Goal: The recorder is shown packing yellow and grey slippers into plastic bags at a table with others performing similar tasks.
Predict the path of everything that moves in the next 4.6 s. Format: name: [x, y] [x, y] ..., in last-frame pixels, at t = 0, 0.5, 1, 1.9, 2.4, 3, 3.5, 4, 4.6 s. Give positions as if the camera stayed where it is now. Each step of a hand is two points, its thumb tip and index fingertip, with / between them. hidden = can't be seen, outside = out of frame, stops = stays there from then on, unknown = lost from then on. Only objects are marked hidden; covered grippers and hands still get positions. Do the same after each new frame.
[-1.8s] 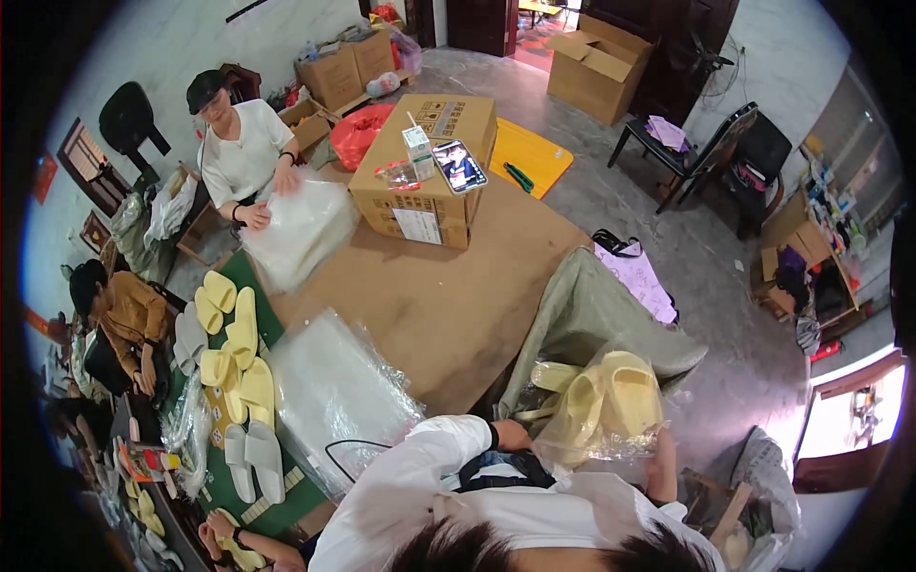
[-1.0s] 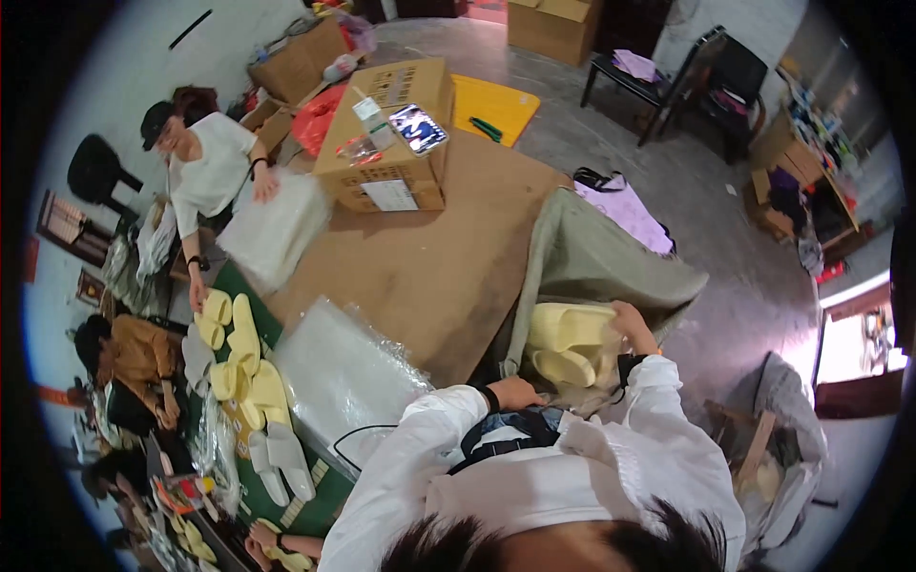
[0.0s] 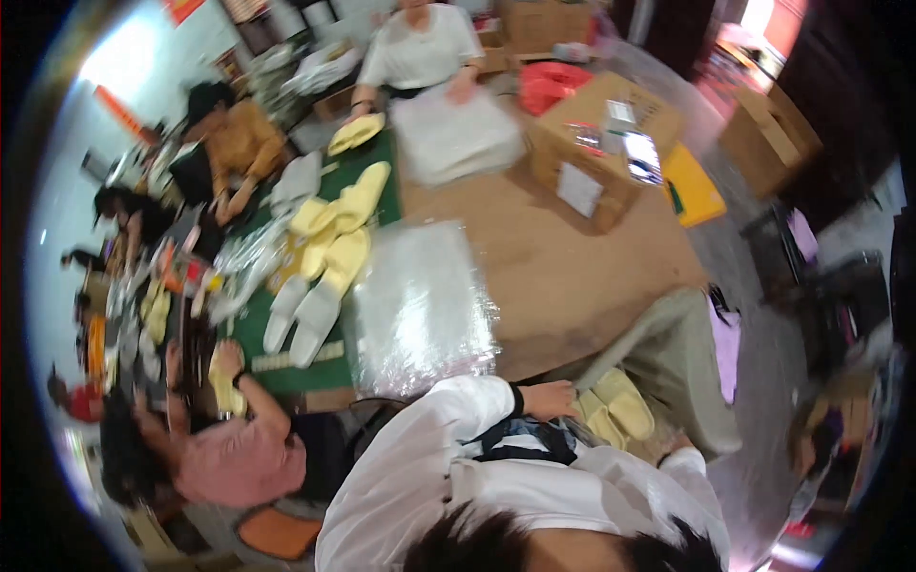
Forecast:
pair of yellow slippers: [226, 380] [226, 380] [226, 380] [226, 380] [226, 380] [305, 283] [300, 251] [429, 321] [443, 321]
left hand: [553, 417]/[577, 417] [534, 301]/[536, 259] [307, 379]/[306, 363] [256, 332]/[251, 326] [253, 354]/[245, 336] [297, 306]/[298, 295] [266, 270]/[267, 256] [434, 314]/[426, 302] [453, 319]/[464, 319]
right hand: [659, 439]/[661, 438] [628, 360]/[634, 347] [438, 381]/[434, 364] [409, 359]/[406, 340] [405, 360]/[403, 341] [443, 385]/[448, 368] [460, 343]/[463, 325] [488, 331]/[491, 324] [461, 337]/[485, 288]

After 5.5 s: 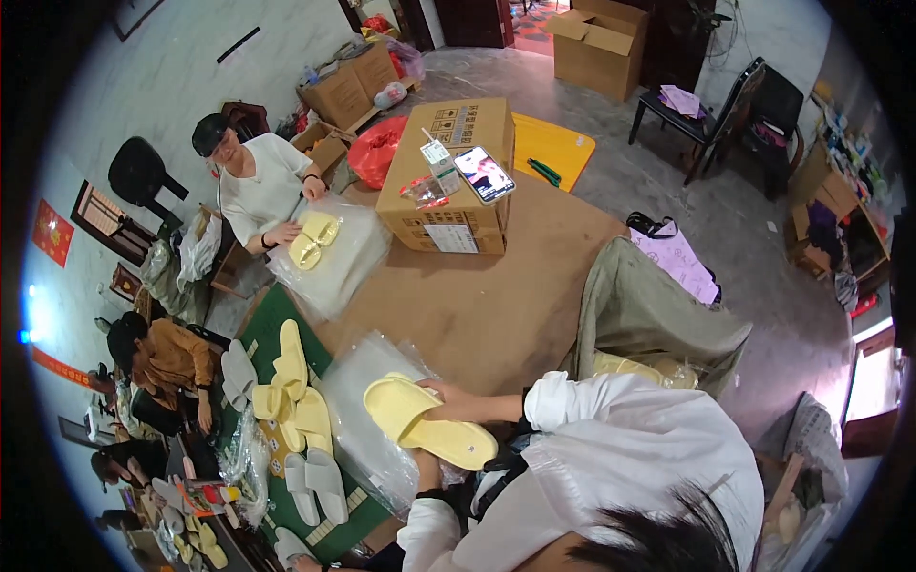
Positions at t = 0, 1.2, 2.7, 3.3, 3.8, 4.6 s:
pair of yellow slippers: [422, 420] [438, 407] [448, 391] [427, 380] [462, 385] [470, 400]
left hand: [428, 431]/[418, 421] [415, 427]/[418, 422] [455, 468]/[458, 451] [455, 466]/[457, 448] [439, 454]/[441, 431] [448, 445]/[438, 426]
right hand: [426, 417]/[412, 384] [446, 382]/[449, 359] [450, 417]/[439, 401] [435, 394]/[434, 379] [479, 381]/[470, 374] [486, 396]/[479, 392]

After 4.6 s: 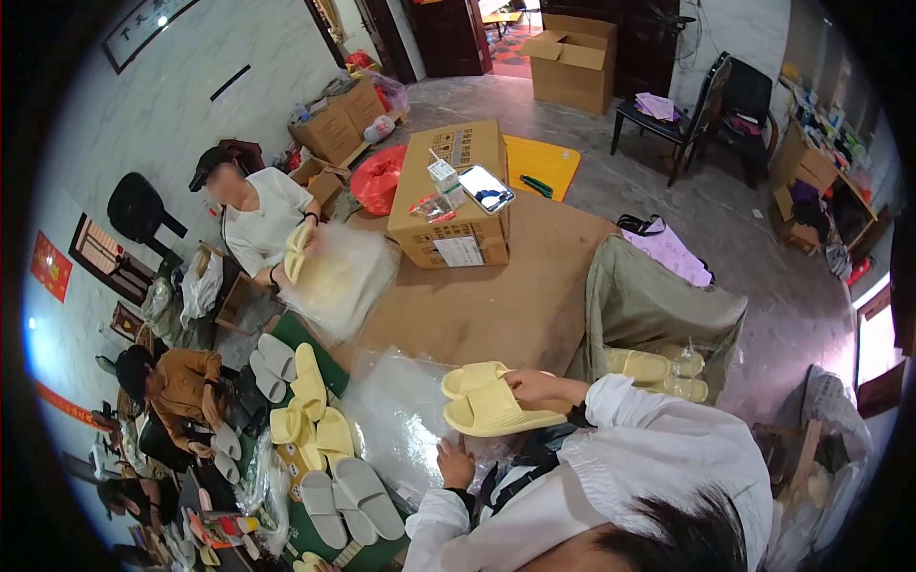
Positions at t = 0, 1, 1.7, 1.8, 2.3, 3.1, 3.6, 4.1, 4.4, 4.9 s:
pair of yellow slippers: [491, 400] [486, 430] [481, 443] [480, 445] [477, 447] [526, 395] [510, 443] [494, 428] [491, 417] [496, 385]
clear plastic bag: [401, 419] [405, 420] [396, 426] [393, 429] [402, 424] [410, 435] [402, 431] [401, 422] [411, 407] [471, 349]
left hand: [471, 454]/[459, 436] [456, 452]/[446, 444] [457, 464]/[452, 457] [453, 459]/[451, 452] [456, 463]/[450, 459] [431, 444]/[432, 443] [437, 453]/[437, 445] [454, 460]/[452, 448] [467, 439]/[467, 423] [506, 426]/[510, 410]
right hand: [506, 394]/[498, 392] [493, 424]/[486, 422] [484, 441]/[479, 439] [483, 442]/[478, 440] [488, 450]/[483, 445] [536, 407]/[526, 400] [507, 457]/[504, 453] [489, 447]/[489, 444] [496, 441]/[497, 436] [503, 410]/[504, 399]

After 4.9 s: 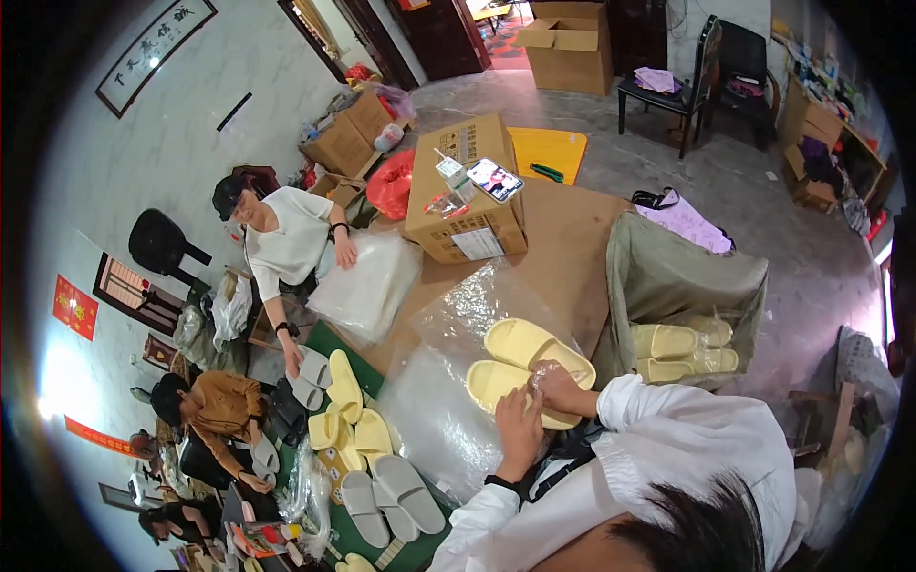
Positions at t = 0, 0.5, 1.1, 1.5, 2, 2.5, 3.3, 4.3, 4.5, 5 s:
pair of yellow slippers: [527, 372] [497, 362] [495, 404] [518, 351] [539, 308] stops
clear plastic bag: [497, 336] [502, 354] [495, 401] [521, 346] [542, 317] stops
pair of grey slippers: [406, 496] [406, 496] [406, 496] [406, 496] [406, 496] [406, 496] [406, 496] [411, 484] [408, 487] [380, 492]
left hand: [537, 409]/[539, 392] [555, 416]/[560, 405] [516, 412]/[514, 402] [498, 444]/[496, 430] [478, 452]/[478, 443] [487, 436]/[485, 426] [404, 492]/[389, 498] [412, 496]/[403, 491] [407, 487]/[405, 486] [378, 499]/[374, 496]
right hand: [535, 394]/[535, 384] [505, 388]/[501, 374] [530, 441]/[520, 435] [506, 344]/[498, 334] [511, 405]/[518, 372] [509, 431]/[499, 417] [517, 447]/[508, 439] [517, 427]/[521, 415] [516, 435]/[514, 421] [522, 438]/[512, 416]

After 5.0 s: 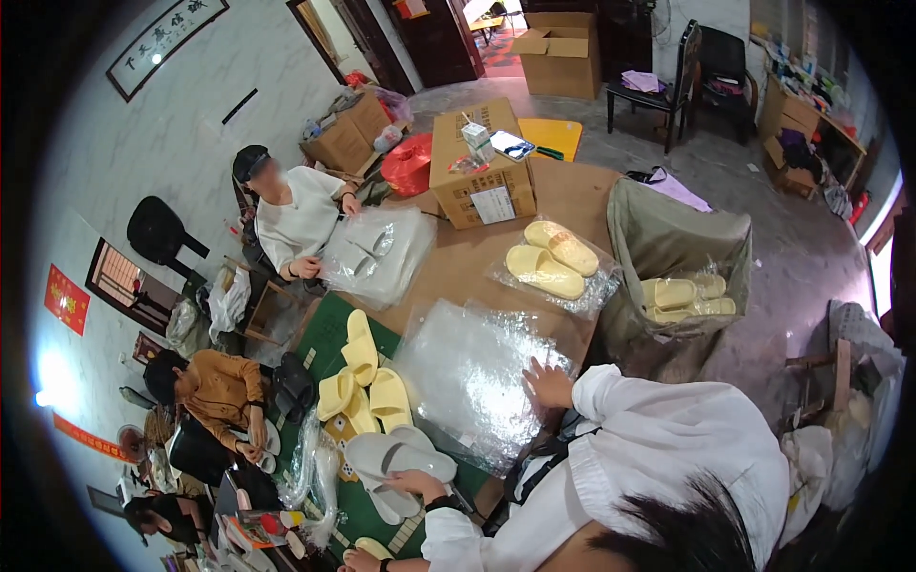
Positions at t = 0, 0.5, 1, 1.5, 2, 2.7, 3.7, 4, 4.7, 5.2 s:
pair of grey slippers: [396, 458] [398, 405] [474, 339] [497, 339] [519, 340] [517, 348] [508, 339] [523, 340] [548, 358] [552, 347]
clear plastic bag: [478, 378] [478, 378] [478, 378] [478, 378] [478, 378] [478, 378] [478, 378] [478, 378] [466, 352] [464, 350]
left hand: [392, 470]/[387, 469] [416, 427]/[403, 422] [449, 401]/[430, 399] [505, 381]/[507, 373] [499, 380]/[498, 374] [539, 421]/[518, 414] [536, 419]/[524, 409] [551, 408]/[532, 396] [541, 398]/[526, 390] [515, 401]/[503, 395]
right hand: [541, 392]/[530, 370] [505, 378]/[495, 367] [502, 346]/[478, 309] [515, 329]/[498, 302] [536, 320]/[523, 297] [537, 377]/[520, 373] [520, 361]/[505, 344] [536, 354]/[514, 341] [561, 365]/[537, 362] [561, 356]/[540, 352]

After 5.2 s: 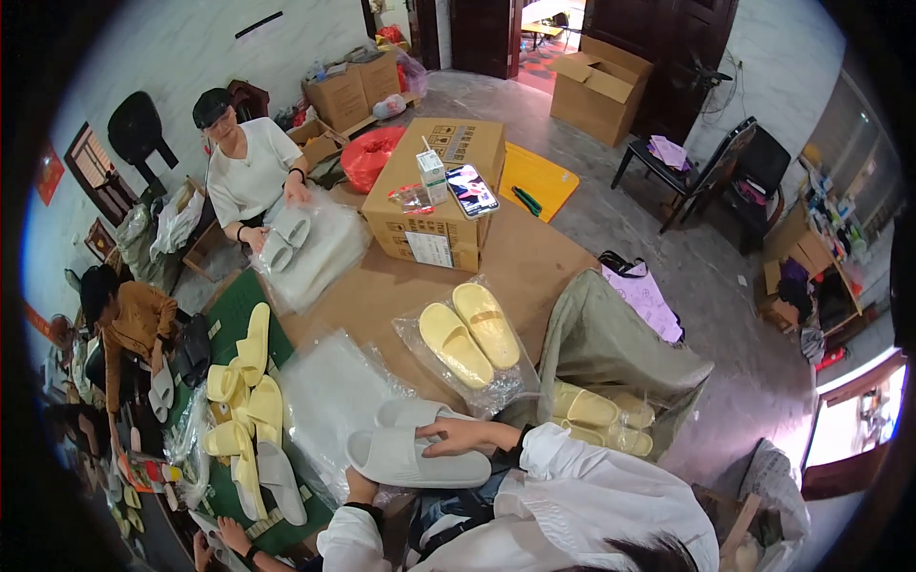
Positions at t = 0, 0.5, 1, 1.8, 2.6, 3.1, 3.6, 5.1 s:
pair of grey slippers: [418, 446] [421, 444] [431, 470] [434, 431] [408, 415] [405, 428] [418, 471] [403, 398]
clear plastic bag: [341, 400] [341, 401] [351, 404] [338, 403] [371, 360] [359, 361] [338, 408] [349, 377]
left hand: [382, 459]/[374, 447] [386, 449]/[381, 434] [378, 449]/[377, 449] [366, 445]/[362, 440] [384, 459]/[382, 454] [357, 461]/[355, 457] [340, 456]/[338, 454] [389, 433]/[391, 428]
right hand: [428, 455]/[412, 437] [436, 450]/[421, 434] [438, 455]/[443, 454] [421, 447]/[418, 439] [409, 445]/[404, 426] [403, 451]/[406, 439] [414, 476]/[412, 472] [409, 423]/[402, 410]

